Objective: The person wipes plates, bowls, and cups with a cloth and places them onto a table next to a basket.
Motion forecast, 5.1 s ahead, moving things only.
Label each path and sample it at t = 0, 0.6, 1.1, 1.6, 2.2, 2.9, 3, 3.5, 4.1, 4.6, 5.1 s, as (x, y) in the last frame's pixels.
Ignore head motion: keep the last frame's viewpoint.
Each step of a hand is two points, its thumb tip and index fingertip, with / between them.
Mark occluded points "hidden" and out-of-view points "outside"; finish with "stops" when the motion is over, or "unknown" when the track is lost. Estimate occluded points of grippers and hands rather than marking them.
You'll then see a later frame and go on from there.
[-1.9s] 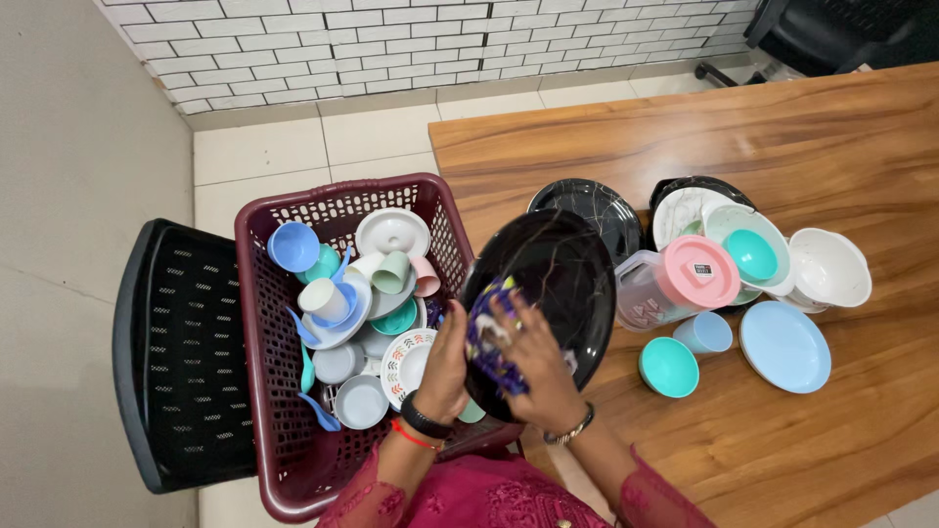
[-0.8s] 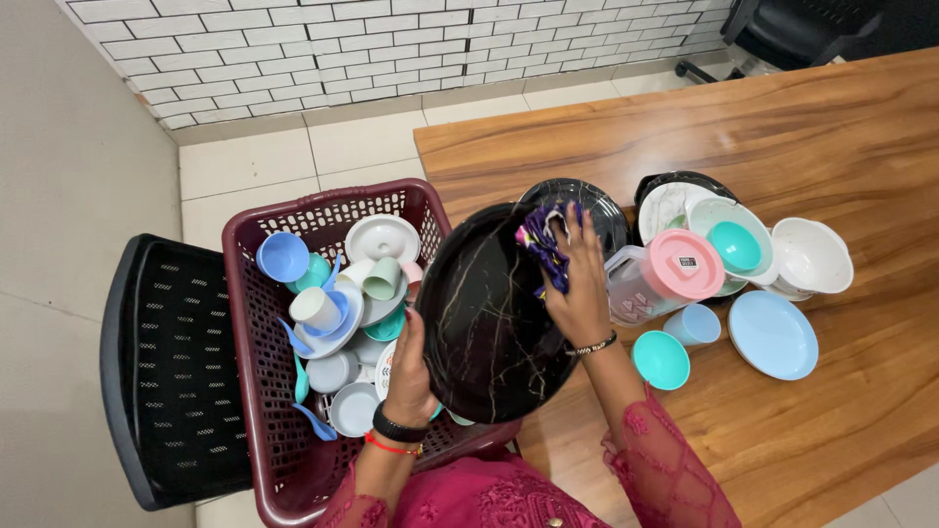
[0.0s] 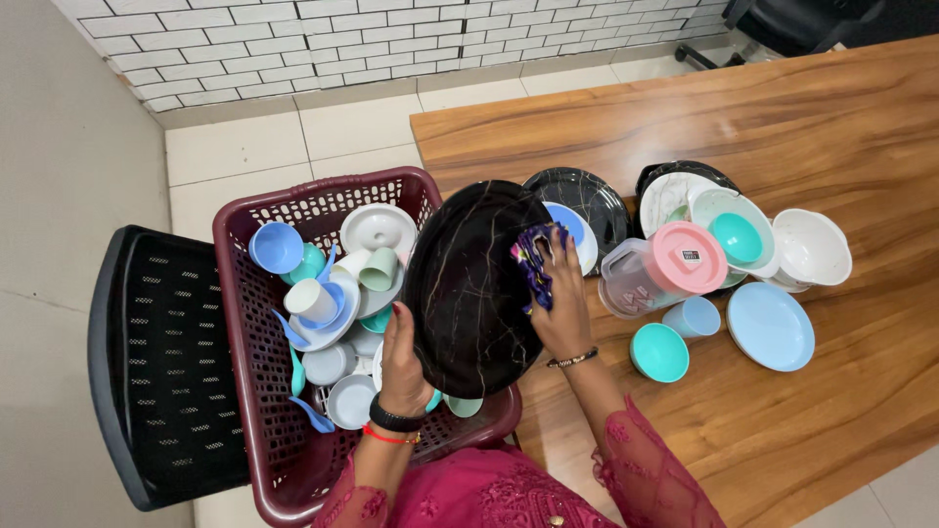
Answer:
black marble-patterned plate: (480, 289) (577, 279) (549, 245) (593, 199) (587, 207) stops
purple patterned cloth: (537, 261) (613, 386) (556, 346) (559, 278) (569, 338) (547, 389) (548, 392) (529, 402) (520, 350) (595, 254) (582, 250)
plain white plate: (326, 315) (326, 315) (326, 315) (326, 315) (326, 315) (322, 329) (321, 344) (394, 369) (480, 348) (555, 302) (557, 286)
small blue bowl: (326, 307) (326, 307) (326, 307) (326, 307) (326, 307) (335, 305) (339, 307) (404, 338) stops
white cup: (310, 301) (310, 301) (310, 301) (310, 301) (310, 301) (321, 296) (329, 293) (388, 324) (426, 300) stops
left hand: (398, 302)/(431, 277) (455, 286)/(487, 277) (491, 305)/(482, 292) (484, 317)/(491, 309) (409, 341)/(394, 329) (350, 338)/(348, 331) (361, 340)/(359, 334) (419, 374)/(417, 361) (470, 315)/(484, 324) (533, 327)/(538, 353) (549, 298)/(545, 326)
right hand: (536, 292)/(533, 249) (607, 352)/(604, 349) (557, 312)/(553, 323) (573, 249)/(562, 251) (584, 311)/(564, 309) (550, 363)/(532, 370) (550, 364)/(532, 372) (527, 373)/(510, 382) (524, 349)/(515, 353) (590, 268)/(567, 260) (583, 288)/(598, 236)

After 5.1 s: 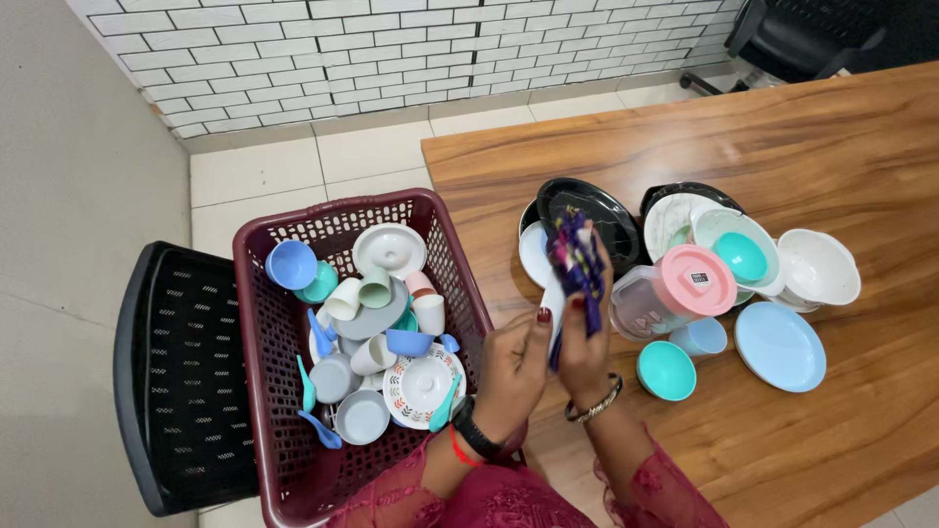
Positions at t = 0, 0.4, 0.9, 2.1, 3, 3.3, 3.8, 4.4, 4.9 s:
purple patterned cloth: (575, 268) (527, 321) (605, 252) (501, 355) (493, 390) (509, 328) (493, 368) (511, 361) (533, 324)
plain white plate: (555, 305) (504, 261) (577, 330) (494, 309) (496, 354) (491, 360) (461, 313) (470, 310) (504, 343)
left hand: (545, 315)/(542, 343) (487, 289)/(506, 313) (572, 387)/(562, 400) (458, 319)/(454, 290) (432, 335)/(446, 318) (458, 344)/(454, 310) (413, 303)/(412, 278) (437, 331)/(420, 316) (460, 332)/(461, 306)
right hand: (576, 305)/(591, 256) (511, 350)/(500, 342) (606, 285)/(574, 275) (502, 371)/(506, 341) (508, 432)/(460, 402) (523, 360)/(498, 317) (505, 405)/(491, 365) (504, 386)/(504, 354) (531, 339)/(530, 312)

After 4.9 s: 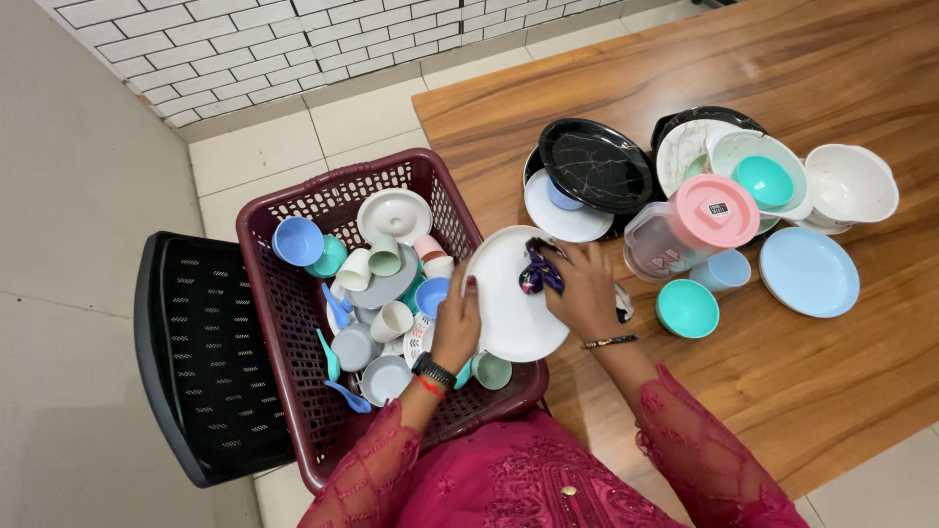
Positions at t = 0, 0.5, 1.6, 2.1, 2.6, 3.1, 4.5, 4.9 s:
purple patterned cloth: (544, 271) (506, 308) (534, 328) (596, 252) (544, 309) (549, 293) (607, 338) (526, 319)
plain white plate: (518, 293) (515, 283) (532, 253) (554, 258) (534, 266) (515, 284) (519, 309) (530, 284)
left hand: (471, 287)/(470, 261) (454, 267)/(469, 254) (523, 283)/(508, 235) (543, 299)/(531, 245) (515, 288)/(505, 240) (475, 271)/(472, 245) (478, 278)/(464, 258) (468, 265)/(505, 267)
right hand: (544, 286)/(540, 259) (515, 345)/(491, 327) (529, 327)/(524, 299) (584, 244)/(596, 231) (530, 316)/(538, 292) (548, 302)/(561, 285) (584, 340)/(582, 311) (528, 341)/(537, 314)

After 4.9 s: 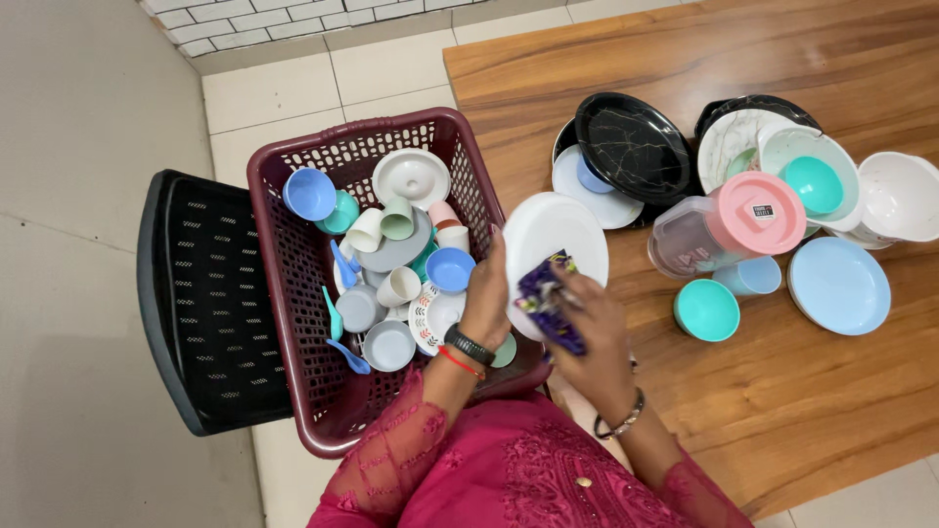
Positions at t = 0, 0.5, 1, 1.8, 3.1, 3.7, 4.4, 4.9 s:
purple patterned cloth: (549, 301) (634, 239) (583, 216) (551, 226) (586, 256) (533, 287) (520, 327) (562, 305)
plain white plate: (556, 264) (587, 262) (596, 295) (585, 249) (549, 274) (546, 269) (519, 236) (528, 236)
left hand: (494, 235)/(531, 242) (550, 252)/(555, 304) (543, 247)/(554, 302) (510, 246)/(544, 281) (514, 242)/(529, 212) (488, 231)/(515, 213) (475, 233)/(477, 199) (505, 244)/(483, 197)
right hand: (548, 324)/(562, 298) (618, 243)/(627, 217) (565, 244)/(598, 188) (532, 269)/(559, 213) (585, 284)/(591, 257) (529, 321)/(506, 298) (517, 343)/(523, 314) (566, 322)/(563, 291)

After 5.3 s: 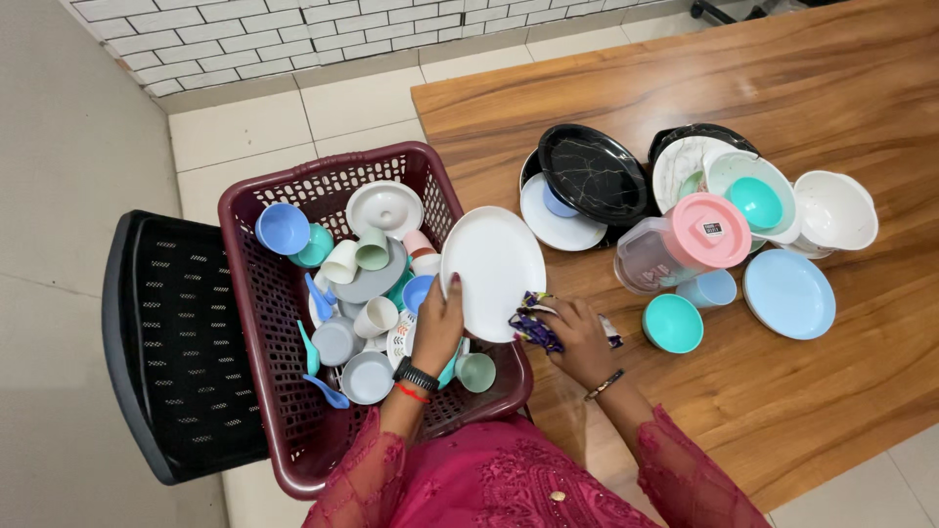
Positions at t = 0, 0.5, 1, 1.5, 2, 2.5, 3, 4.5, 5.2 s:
purple patterned cloth: (538, 323) (527, 337) (529, 334) (550, 315) (533, 356) (510, 358) (506, 338) (528, 301) (503, 321)
plain white plate: (493, 274) (491, 283) (489, 279) (513, 309) (495, 306) (511, 314) (522, 324) (495, 327) (520, 328)
left hand: (457, 283)/(460, 281) (457, 285)/(463, 284) (458, 291)/(464, 286) (470, 302)/(470, 288) (427, 289)/(439, 286) (448, 293)/(456, 291) (466, 291)/(470, 300) (434, 299)/(445, 290) (448, 290)/(467, 287)
right hand: (549, 342)/(539, 312) (532, 359)/(527, 329) (527, 354)/(524, 326) (557, 333)/(548, 304) (540, 395)/(511, 366) (516, 394)/(493, 374) (520, 364)/(493, 342) (544, 321)/(527, 308) (500, 342)/(483, 333)

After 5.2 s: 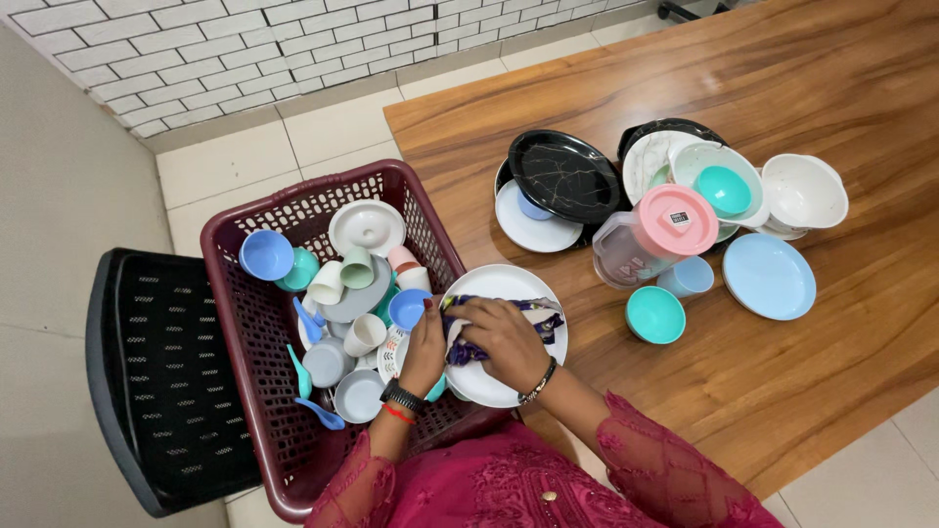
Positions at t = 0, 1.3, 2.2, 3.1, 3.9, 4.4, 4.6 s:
purple patterned cloth: (484, 329) (583, 369) (554, 364) (488, 272) (484, 304) (504, 335) (528, 310)
plain white plate: (503, 334) (584, 325) (608, 326) stops
white lidded bowl with leaf pattern: (401, 358) (411, 354) (413, 346) (436, 318) (469, 362) (420, 296) (435, 309)
left hand: (429, 303)/(449, 298) (446, 330)/(437, 326) (386, 329)/(391, 339) (388, 323)/(411, 331) (456, 328)/(459, 352) (345, 312)/(390, 309) (368, 310)/(412, 315)
right hand: (484, 350)/(465, 342) (582, 382)/(590, 369) (546, 353)/(553, 345) (485, 246)/(479, 244) (479, 343)/(494, 282) (501, 318)/(500, 315) (519, 320)/(527, 300)

